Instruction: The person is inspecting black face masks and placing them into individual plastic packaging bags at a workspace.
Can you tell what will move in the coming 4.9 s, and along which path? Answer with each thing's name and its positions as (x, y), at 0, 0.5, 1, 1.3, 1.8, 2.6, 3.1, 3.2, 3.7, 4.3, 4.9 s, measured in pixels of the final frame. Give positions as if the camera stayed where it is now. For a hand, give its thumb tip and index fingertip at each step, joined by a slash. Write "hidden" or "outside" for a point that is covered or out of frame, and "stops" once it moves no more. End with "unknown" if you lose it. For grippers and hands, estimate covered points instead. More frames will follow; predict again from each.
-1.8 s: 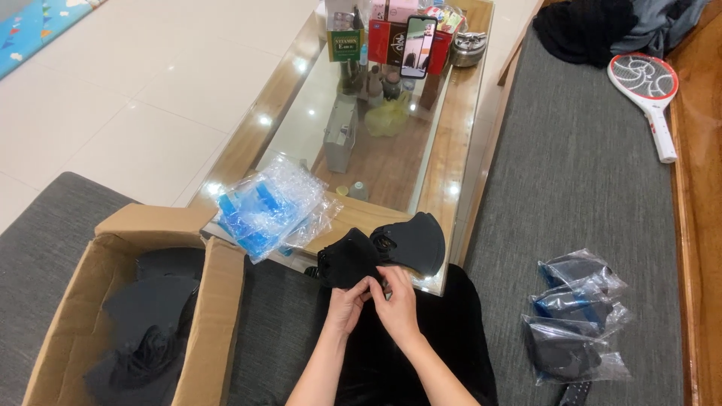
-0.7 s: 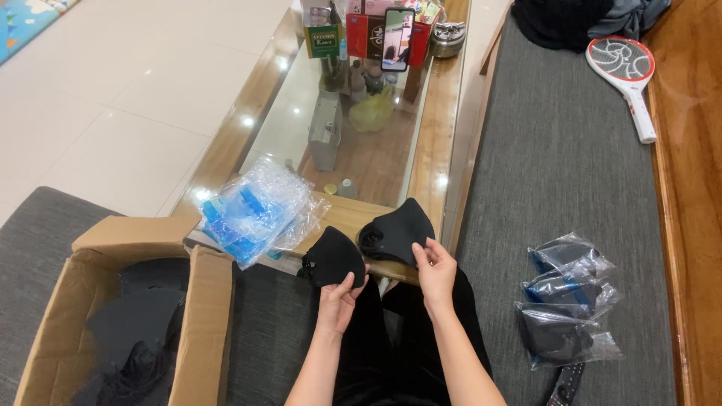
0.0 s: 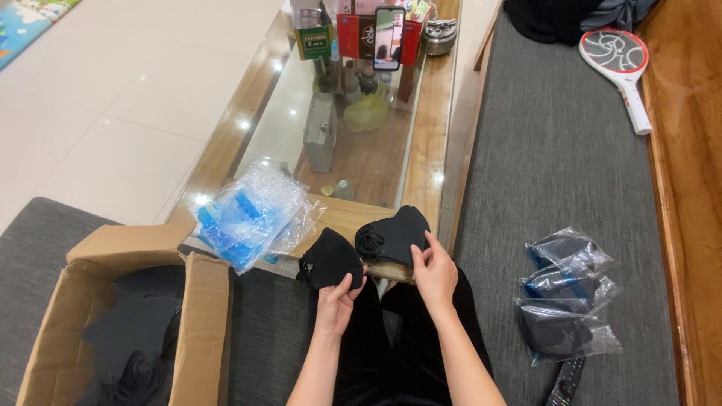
black face mask: hidden hidden hidden hidden hidden (331, 258) (335, 261) (346, 257) (396, 235) stops
right hand: (416, 249)/(427, 235) (389, 258)/(392, 233) (387, 259)/(390, 237) (388, 259)/(390, 236) (384, 255)/(384, 235) (356, 280)/(359, 267) (371, 272)/(365, 264) (382, 265)/(380, 257) (414, 253)/(423, 243) (397, 262)/(401, 240) (396, 261)/(400, 240)

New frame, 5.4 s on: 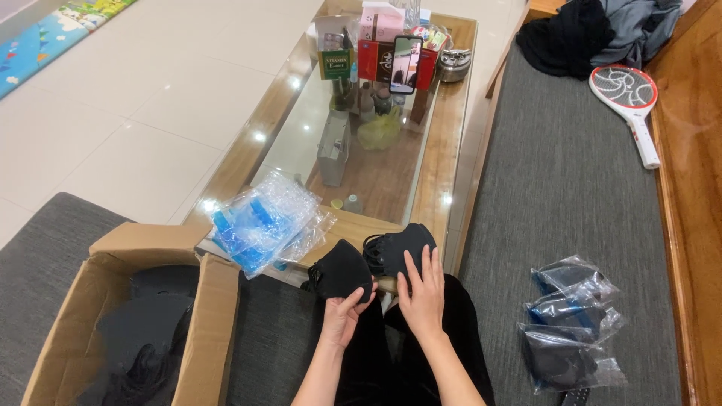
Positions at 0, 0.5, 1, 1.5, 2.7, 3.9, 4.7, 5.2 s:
black face mask: hidden hidden (340, 268) (340, 267) (401, 244) stops
right hand: (400, 276)/(406, 254) (369, 293)/(370, 272) (366, 291)/(367, 273) (365, 287)/(368, 283) (418, 261)/(417, 259) (400, 270)/(401, 248) (397, 272)/(401, 248) (373, 279)/(374, 259)

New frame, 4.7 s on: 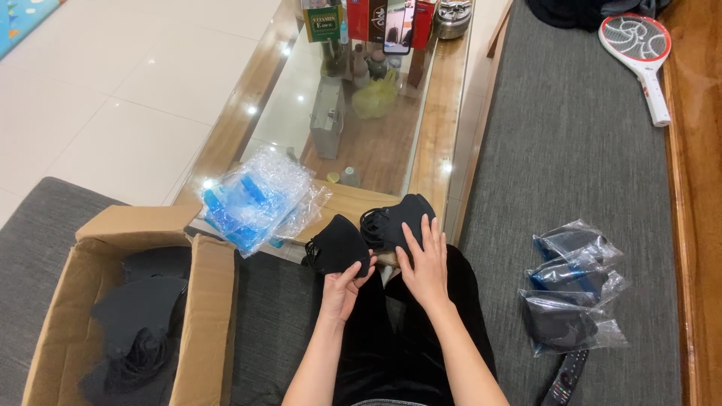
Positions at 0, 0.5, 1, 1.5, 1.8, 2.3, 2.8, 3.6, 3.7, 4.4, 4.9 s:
black face mask: hidden hidden (340, 246) (345, 243) (354, 247) (402, 223) stops
right hand: (398, 249)/(401, 224) (374, 257)/(374, 236) (361, 267)/(362, 255) (373, 259)/(373, 253) (385, 252)/(381, 246) (424, 237)/(431, 230) (411, 241)/(420, 226) (410, 243)/(419, 226) (410, 243)/(420, 226) (378, 257)/(376, 242) (366, 265)/(369, 253)

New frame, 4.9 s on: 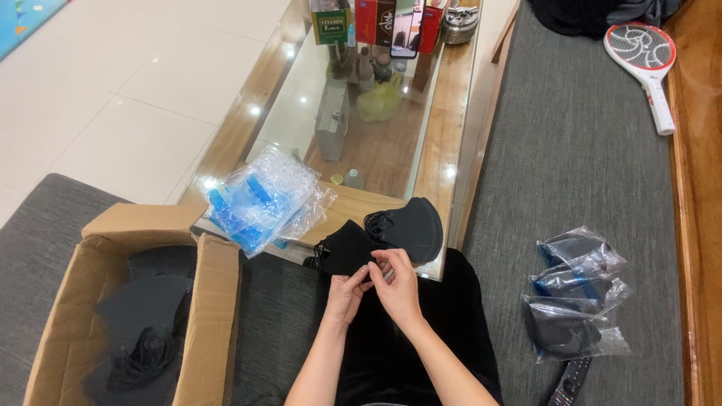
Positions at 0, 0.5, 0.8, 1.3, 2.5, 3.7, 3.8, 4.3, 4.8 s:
black face mask: hidden (346, 248) (351, 246) (350, 246) (404, 226) (405, 228) (405, 228) (405, 228) hidden
black face mask: hidden hidden hidden hidden hidden (354, 253) (355, 253) (362, 248) (405, 227)
right hand: (369, 267)/(372, 255) (371, 265)/(373, 259) (377, 260)/(378, 254) (383, 258)/(378, 253) (412, 246)/(419, 224) (374, 272)/(377, 268) (377, 270)/(379, 269) (388, 256)/(389, 252) (422, 244)/(432, 234)

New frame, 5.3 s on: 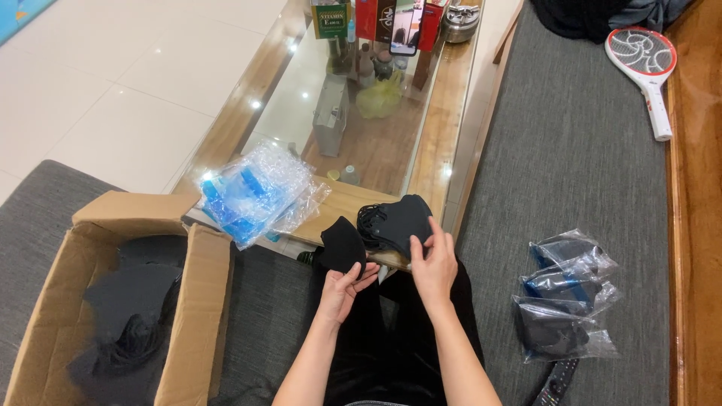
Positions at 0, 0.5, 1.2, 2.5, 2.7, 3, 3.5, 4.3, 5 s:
thick stack of black face masks: (399, 227) (399, 227) (399, 227) (406, 232) (408, 231) (400, 236) (400, 238) (404, 241) (379, 246)
left hand: (360, 263)/(365, 259) (365, 267)/(367, 264) (364, 267)/(365, 262) (397, 238)/(394, 200) (397, 245)/(403, 205) (383, 251)/(399, 219) (393, 250)/(403, 221) (394, 252)/(406, 220) (343, 216)/(373, 216)
right hand: (413, 239)/(426, 222) (364, 265)/(369, 257) (374, 267)/(364, 253) (398, 245)/(419, 230) (398, 247)/(419, 230) (393, 253)/(404, 233) (399, 255)/(405, 230) (409, 253)/(411, 237) (382, 256)/(387, 238)

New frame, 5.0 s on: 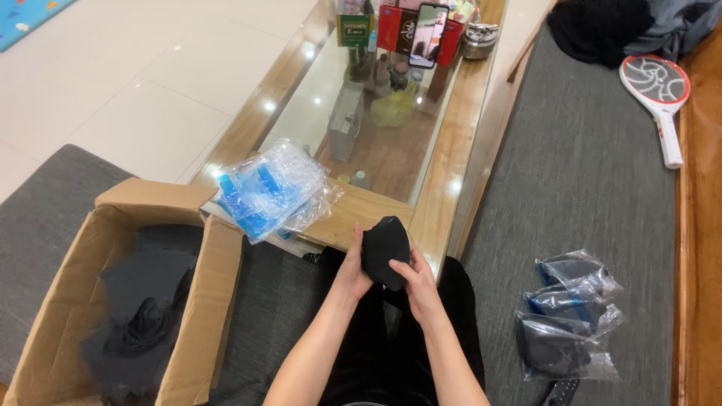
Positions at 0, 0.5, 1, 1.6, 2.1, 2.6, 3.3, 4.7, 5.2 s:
thick stack of black face masks: (386, 251) (381, 254) (412, 243) (411, 243) (413, 242) (440, 240) (407, 255) (397, 245) (385, 274)
clear plastic bag with blue print: hidden hidden (271, 188) (268, 187) (282, 182) (364, 228) (359, 224) (393, 242) (387, 272)
left hand: (352, 220)/(381, 222) (364, 221)/(391, 220) (295, 204)/(280, 182) (267, 189)/(267, 189) (298, 192)/(306, 185) (375, 249)/(367, 244) (372, 236)/(375, 236) (399, 262)/(393, 248) (372, 264)/(379, 247)
right hand: (389, 261)/(394, 244) (377, 268)/(388, 251) (409, 249)/(421, 245) (409, 249)/(422, 247) (411, 249)/(422, 247) (441, 247)/(450, 238) (407, 259)/(421, 249) (398, 252)/(406, 235) (388, 283)/(401, 252)

